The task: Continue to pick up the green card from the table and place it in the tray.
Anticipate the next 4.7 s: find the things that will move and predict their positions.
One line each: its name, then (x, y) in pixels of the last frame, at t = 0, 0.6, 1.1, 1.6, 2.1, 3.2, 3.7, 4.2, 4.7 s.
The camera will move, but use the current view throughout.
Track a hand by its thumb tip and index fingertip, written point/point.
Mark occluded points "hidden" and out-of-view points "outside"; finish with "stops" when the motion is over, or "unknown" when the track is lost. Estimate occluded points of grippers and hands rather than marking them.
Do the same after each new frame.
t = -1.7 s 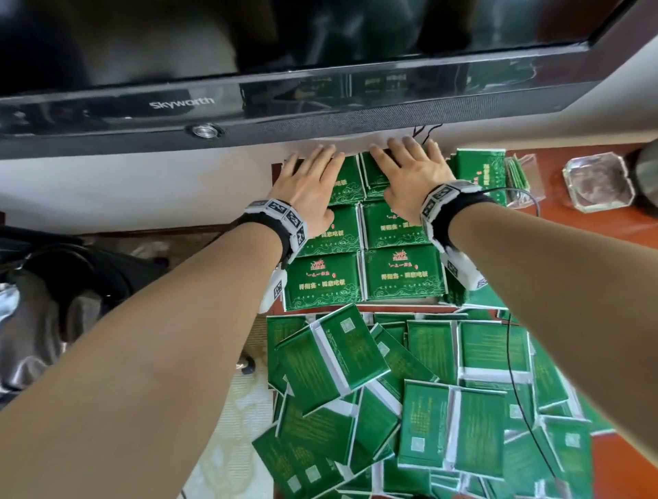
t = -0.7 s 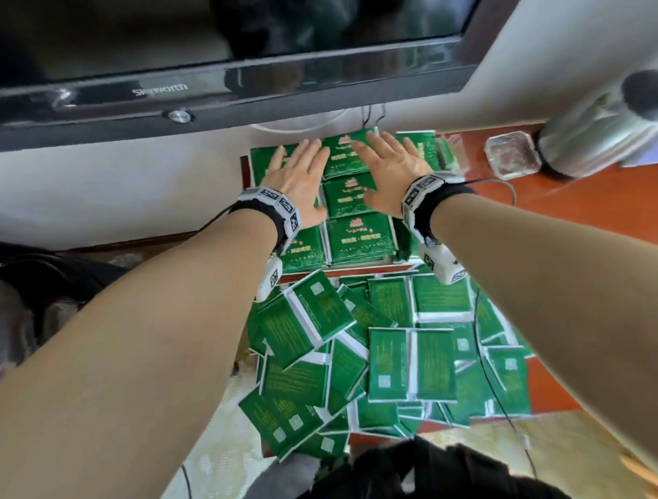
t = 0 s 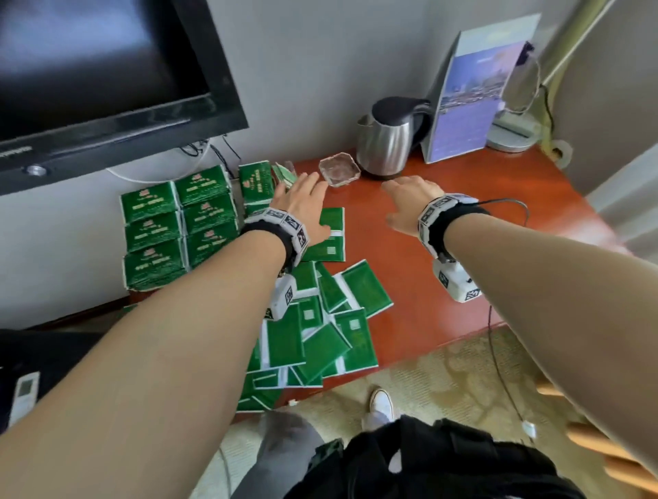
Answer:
green card with white stripe: (360, 291) (360, 291) (355, 280) (377, 278) (444, 270) (460, 311) (472, 353) outside hidden
green card with white stripe: (347, 344) (347, 344) (351, 343) (365, 328) (394, 296) (411, 334) (429, 367) (631, 109) hidden
left hand: (328, 227)/(324, 179) (358, 330)/(357, 299) (353, 336)/(359, 312) (377, 309)/(375, 299) (392, 276)/(386, 265) (422, 359)/(411, 310) (403, 384)/(420, 344) (563, 140)/(552, 108) unknown
right hand: (390, 216)/(387, 188) (396, 283)/(391, 269) (374, 295)/(382, 295) (390, 293)/(397, 289) (467, 258)/(465, 257) (449, 342)/(444, 295) (492, 354)/(459, 332) outside unknown

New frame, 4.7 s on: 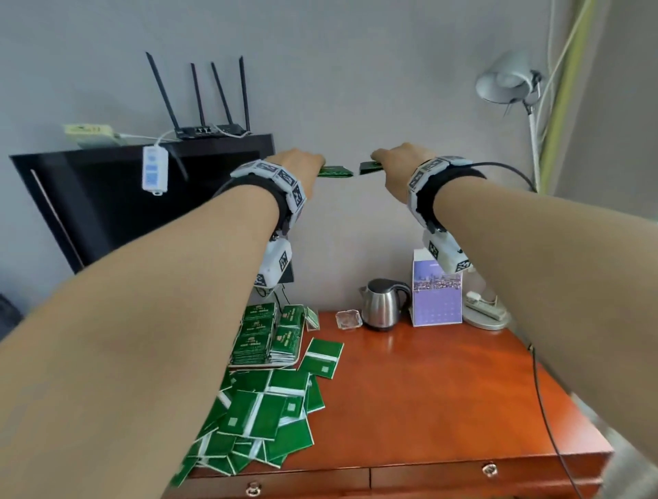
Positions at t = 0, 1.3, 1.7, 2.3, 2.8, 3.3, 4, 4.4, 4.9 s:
green card with white stripe: (375, 167) (236, 283) (247, 323) (254, 326) stops
green card with white stripe: (329, 172) (209, 289) (218, 325) (225, 330) stops
left hand: (296, 188)/(313, 168) (191, 291)/(207, 284) (200, 331)/(218, 317) (212, 338)/(228, 316) (216, 344)/(227, 317) (226, 339)/(230, 311) (286, 375)/(295, 345) (266, 415)/(270, 390) (270, 416)/(268, 397)
right hand: (396, 169)/(380, 164) (247, 284)/(239, 278) (262, 326)/(251, 314) (266, 332)/(255, 317) (261, 334)/(254, 314) (260, 329)/(263, 311) (339, 366)/(341, 359) (309, 380)/(309, 374) (291, 389)/(293, 370)

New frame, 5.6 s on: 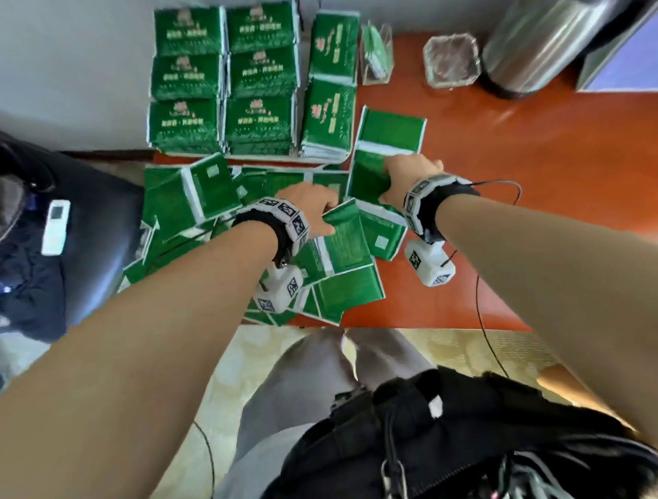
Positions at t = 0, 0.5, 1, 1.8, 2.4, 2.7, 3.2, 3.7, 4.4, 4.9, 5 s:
green card with white stripe: (327, 245) (392, 227) (387, 257) (399, 269) (432, 292) outside hidden hidden outside (188, 125) (192, 127)
green card with white stripe: (376, 204) (468, 235) (476, 250) (459, 303) (496, 321) outside hidden hidden outside (249, 105) (249, 114)
left hand: (333, 227)/(325, 213) (385, 211)/(374, 195) (372, 235)/(394, 229) (382, 268)/(402, 251) (395, 297)/(437, 266) (537, 162)/outside unknown
right hand: (390, 191)/(395, 184) (494, 219)/(482, 215) (505, 234)/(491, 233) (425, 334)/(454, 286) (512, 346)/(508, 302) outside unknown

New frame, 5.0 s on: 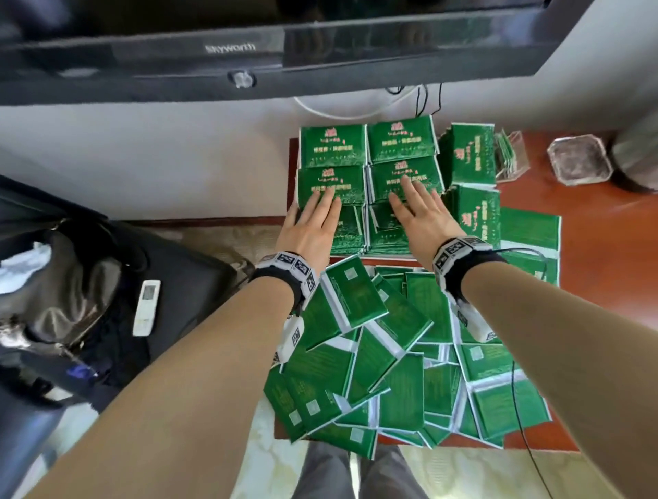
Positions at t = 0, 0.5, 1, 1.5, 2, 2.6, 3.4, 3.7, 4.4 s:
green card with white stripe: (337, 228) (334, 227) (324, 225) stops
green card with white stripe: (399, 216) (397, 226) (418, 224) stops
green card with white stripe: (499, 383) (499, 383) (499, 383) (499, 383) (499, 383) (508, 369) (646, 408) outside outside
green card with white stripe: (440, 307) (440, 307) (440, 307) (440, 307) (440, 307) (452, 298) (600, 376) (639, 397) (582, 372)
left hand: (312, 237)/(336, 196) (333, 250)/(345, 201) (422, 232)/(459, 172) (502, 298)/(517, 256) (488, 345)/(460, 293) (470, 327)/(462, 292) (592, 421)/(621, 386) (657, 422)/(615, 362) (578, 370)/(527, 331)
right hand: (425, 226)/(394, 189) (400, 243)/(388, 198) (517, 232)/(511, 168) (646, 301)/(627, 272) (521, 359)/(512, 315) (507, 361)/(509, 314) outside/(647, 359) outside (656, 381)/(648, 353)

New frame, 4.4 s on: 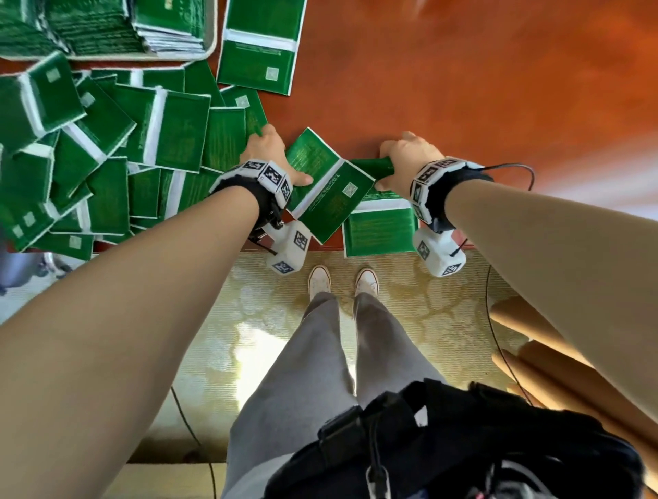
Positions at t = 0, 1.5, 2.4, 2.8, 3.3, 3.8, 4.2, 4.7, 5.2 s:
green card with white stripe: (378, 208) (373, 240) outside outside outside outside outside stops
green card with white stripe: (323, 185) (304, 230) outside outside outside outside outside outside outside
left hand: (309, 179)/(270, 146) (271, 253)/(296, 204) (119, 4)/outside (160, 7)/outside outside (205, 2)/outside outside (194, 73)/(137, 13) (89, 124)/(35, 57)
right hand: (379, 184)/(384, 161) (403, 245)/(367, 205) outside outside outside outside outside outside (203, 79)/(184, 22)

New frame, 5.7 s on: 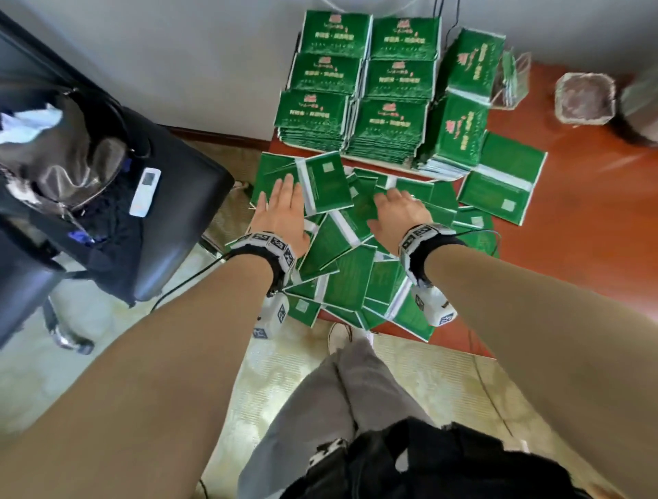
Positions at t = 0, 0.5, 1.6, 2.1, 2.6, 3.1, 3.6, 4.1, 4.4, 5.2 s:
green card with white stripe: (306, 185) (308, 181) (483, 265) (485, 281) (482, 294) (474, 302) (484, 342) (529, 361) outside hidden
green card with white stripe: (344, 226) (355, 225) (534, 288) (537, 294) (556, 301) (570, 321) (556, 354) (640, 404) hidden hidden
left hand: (303, 230)/(296, 182) (340, 208)/(328, 180) (483, 293)/(509, 264) (475, 288)/(425, 276) (464, 293)/(454, 297) (496, 340)/(470, 285) (455, 353)/(502, 331) (487, 376)/(541, 341) outside unknown
right hand: (370, 221)/(380, 202) (356, 218)/(376, 191) (563, 282)/(566, 282) (561, 290)/(569, 277) (587, 298)/(586, 285) (523, 344)/(550, 292) (545, 373)/(539, 329) (639, 406)/(622, 353) unknown

